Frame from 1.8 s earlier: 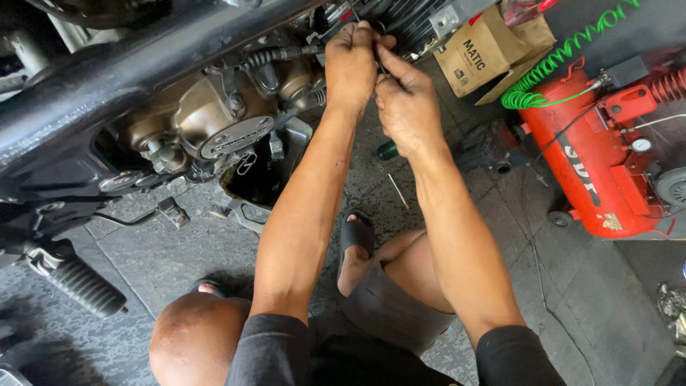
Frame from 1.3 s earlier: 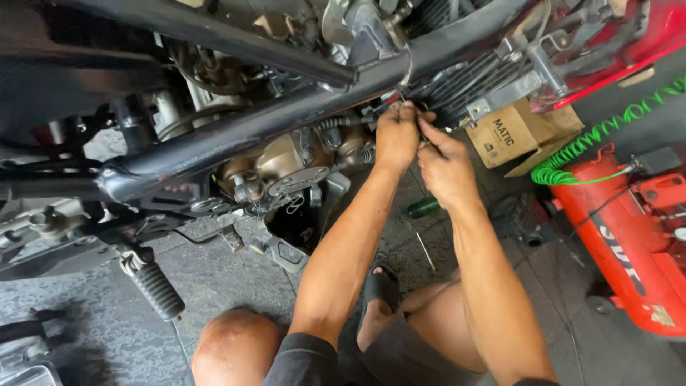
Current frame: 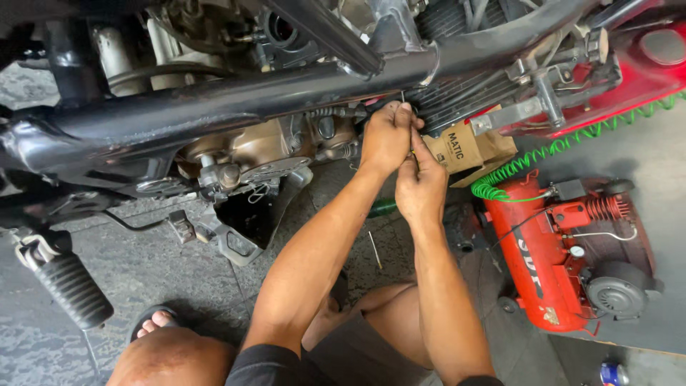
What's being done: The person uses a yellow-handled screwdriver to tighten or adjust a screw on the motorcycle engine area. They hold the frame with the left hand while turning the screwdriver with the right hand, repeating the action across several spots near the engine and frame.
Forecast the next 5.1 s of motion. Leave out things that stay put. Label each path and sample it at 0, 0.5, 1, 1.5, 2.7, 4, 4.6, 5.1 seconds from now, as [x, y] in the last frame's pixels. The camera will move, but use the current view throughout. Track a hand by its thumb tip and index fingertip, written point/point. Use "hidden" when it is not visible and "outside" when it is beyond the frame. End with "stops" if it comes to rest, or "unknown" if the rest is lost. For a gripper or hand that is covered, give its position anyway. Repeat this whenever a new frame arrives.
yellow-handled screwdriver: [411, 153] [376, 127] [373, 124] [379, 140] hidden hidden [356, 124] [367, 172]
left hand: [404, 101]/[411, 117] [369, 81]/[381, 98] [374, 79]/[385, 97] [370, 84]/[384, 104] [346, 72]/[373, 89] [335, 67]/[362, 88] [345, 71]/[370, 82] [358, 123]/[363, 132]
right hand: [408, 158]/[408, 126] [377, 132]/[373, 103] [377, 129]/[373, 100] [380, 144]/[374, 104] [363, 137]/[373, 133] [338, 113]/[333, 95] [357, 122]/[352, 98] [368, 183]/[370, 167]

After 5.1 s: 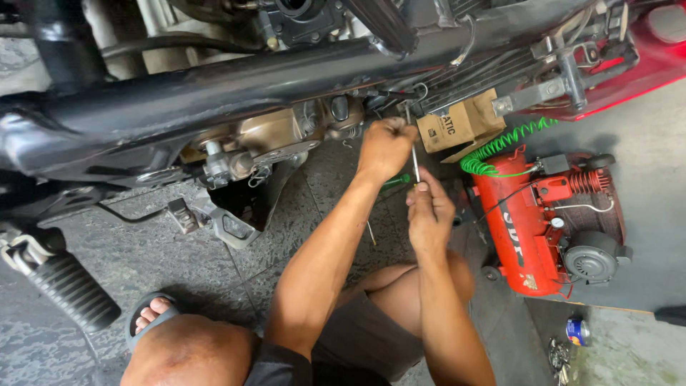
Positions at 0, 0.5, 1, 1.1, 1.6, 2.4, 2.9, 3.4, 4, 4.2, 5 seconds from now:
yellow-handled screwdriver: [417, 172] [401, 109] [406, 125] [403, 125] [392, 118] [383, 131] [381, 111] [376, 123] [371, 127] stops
left hand: [412, 120]/[414, 129] [407, 102]/[398, 102] [410, 96]/[406, 100] [407, 98]/[405, 105] [394, 88]/[397, 98] [388, 81]/[391, 96] [381, 75]/[389, 93] [381, 77]/[384, 98] [379, 77]/[384, 99] [375, 80]/[381, 99] [367, 82]/[377, 91]
right hand: [417, 182]/[417, 165] [390, 135]/[392, 123] [404, 128]/[406, 109] [402, 130]/[403, 110] [392, 121]/[392, 99] [388, 117]/[381, 95] [388, 111]/[379, 94] [385, 110]/[378, 87] [376, 114]/[373, 92] [374, 115]/[372, 94] [372, 114]/[365, 95]

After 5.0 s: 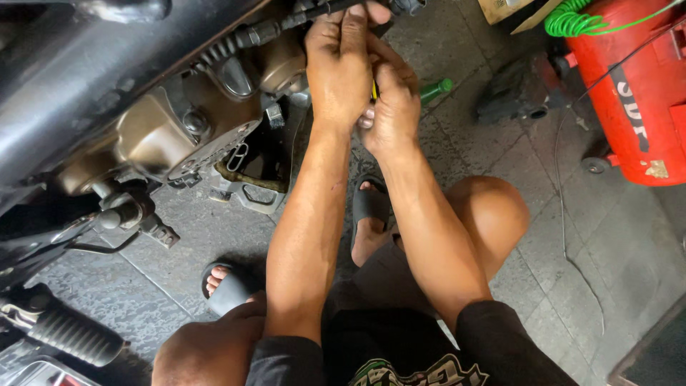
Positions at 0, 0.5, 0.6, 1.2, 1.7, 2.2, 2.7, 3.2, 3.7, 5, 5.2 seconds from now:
yellow-handled screwdriver: [373, 84] [373, 75] [372, 69] [362, 37] [387, 38] [377, 44] [368, 51] [348, 60] [354, 56] [367, 82] [364, 74]
left hand: [355, 10]/[378, 18] [358, 7]/outside [356, 5]/[370, 3] [359, 11]/outside [399, 46]/[382, 14] [389, 53]/[370, 19] [362, 51]/[351, 20] [344, 36]/[344, 12] [348, 40]/[341, 11] outside outside
right hand: [379, 62]/[360, 31] [378, 56]/[361, 25] [375, 51]/[351, 26] [370, 48]/[353, 35] [400, 56]/[376, 48] [389, 57]/[369, 46] [370, 71]/[366, 37] [367, 84]/[355, 47] [376, 80]/[365, 38] [373, 88]/[369, 54] [366, 82]/[362, 50]

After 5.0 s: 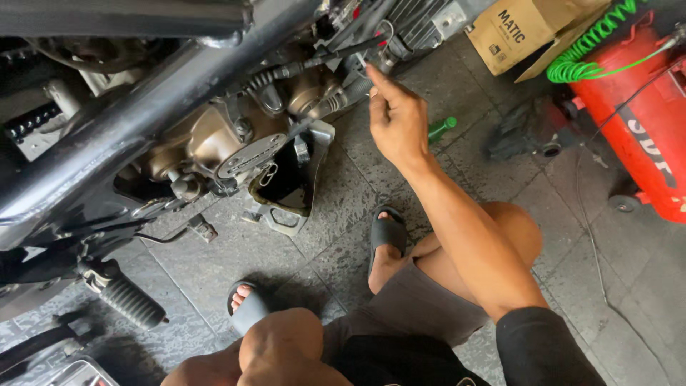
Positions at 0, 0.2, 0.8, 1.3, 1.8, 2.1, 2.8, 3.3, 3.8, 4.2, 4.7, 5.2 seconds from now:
yellow-handled screwdriver: [373, 90] [371, 86] [374, 82] [374, 82] [368, 100] [371, 100] [371, 95] [370, 84] [368, 76] [368, 73] [363, 72] [359, 59]
left hand: outside [351, 319]/[344, 311] [360, 46]/[360, 53] [348, 41]/[361, 64] [347, 41]/[356, 57] [348, 43]/[358, 59] [349, 45]/[360, 57] [353, 47]/[362, 50] [352, 47]/[357, 49] [346, 44]/[356, 41] [342, 39]/[354, 50] [335, 28]/[354, 48]
right hand: [377, 95]/[373, 68] [373, 92]/[369, 68] [384, 84]/[378, 61] [374, 72]/[361, 53] [367, 78]/[357, 61] [370, 81]/[357, 64] [371, 79]/[361, 61] [375, 81]/[369, 57] [376, 77]/[367, 51] [371, 75]/[362, 52] [364, 72]/[356, 46] [354, 60]/[347, 42]

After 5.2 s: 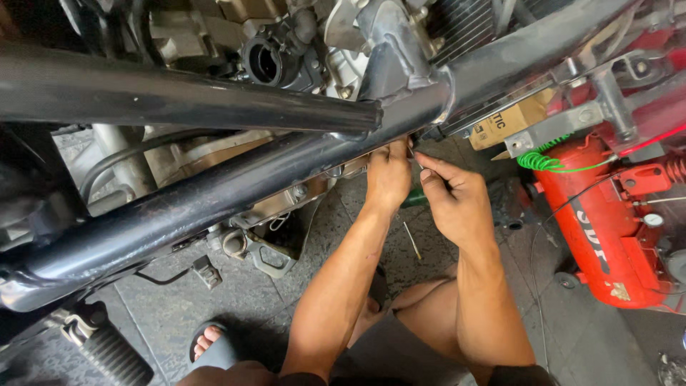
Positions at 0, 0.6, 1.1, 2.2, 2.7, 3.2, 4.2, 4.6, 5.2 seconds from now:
yellow-handled screwdriver: [420, 166] [444, 174] [437, 196] [425, 189] [416, 154] [447, 202] [445, 175] [435, 185] [402, 193]
left hand: [400, 131]/[409, 148] [446, 179]/[433, 175] [360, 382]/outside [424, 181]/[416, 181] [408, 152]/[413, 161] [419, 164]/[424, 181] [417, 145]/[434, 147] [412, 148]/[424, 163] [396, 159]/[413, 168]
right hand: [422, 172]/[417, 153] [449, 188]/[442, 166] [441, 206]/[438, 182] [429, 200]/[424, 180] [435, 177]/[425, 174] [464, 200]/[459, 183] [468, 184]/[462, 173] [451, 193]/[447, 171] [405, 204]/[407, 172]

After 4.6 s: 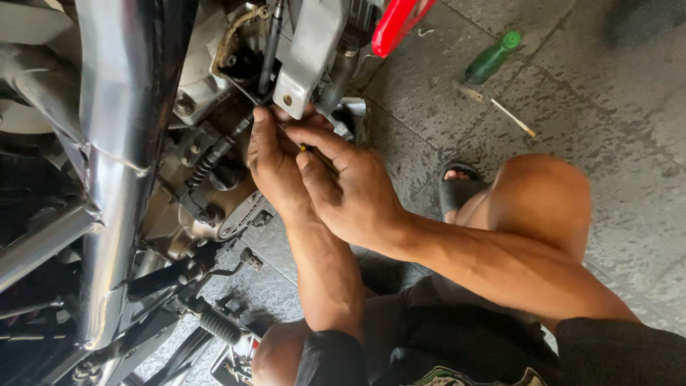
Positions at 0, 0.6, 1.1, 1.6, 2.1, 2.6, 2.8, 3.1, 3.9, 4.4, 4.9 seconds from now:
yellow-handled screwdriver: [300, 146] [272, 176] [262, 183] [262, 178] [266, 174] [271, 170] [268, 162] [271, 169] stops
left hand: [255, 116]/[285, 120] [239, 145]/[265, 142] [243, 156]/[264, 152] [238, 153]/[257, 163] [248, 155]/[262, 158] [240, 140]/[260, 149] [240, 146]/[262, 150] [232, 143]/[256, 141] [247, 141]/[268, 140] [246, 137]/[262, 133] [243, 143]/[261, 136]
right hand: [302, 159]/[291, 128] [272, 191]/[261, 150] [259, 194]/[245, 167] [257, 197]/[246, 190] [258, 191]/[248, 174] [267, 186]/[243, 164] [266, 180]/[250, 154] [267, 184]/[250, 155] [273, 173]/[262, 142] [275, 175]/[262, 143] [270, 178]/[254, 149]

